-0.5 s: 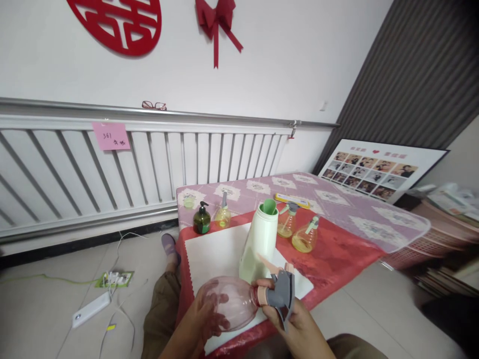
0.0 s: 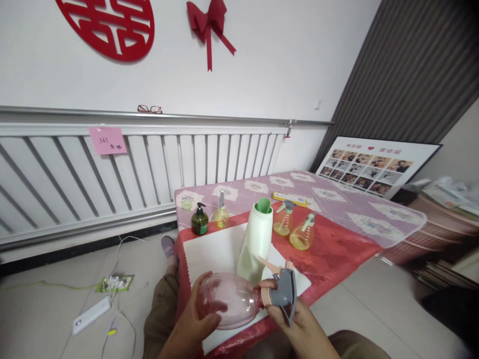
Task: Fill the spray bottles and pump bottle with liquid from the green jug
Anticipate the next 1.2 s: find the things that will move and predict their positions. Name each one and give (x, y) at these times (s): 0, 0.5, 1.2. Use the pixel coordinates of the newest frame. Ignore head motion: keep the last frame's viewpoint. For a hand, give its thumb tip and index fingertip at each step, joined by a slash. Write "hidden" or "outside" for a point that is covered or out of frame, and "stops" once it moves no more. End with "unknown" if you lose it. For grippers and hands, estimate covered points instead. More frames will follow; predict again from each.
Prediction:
left hand: (219, 309)/(209, 274) (231, 322)/(202, 276) (226, 318)/(204, 269)
right hand: (265, 298)/(258, 291) (272, 290)/(266, 284) (275, 289)/(267, 281)

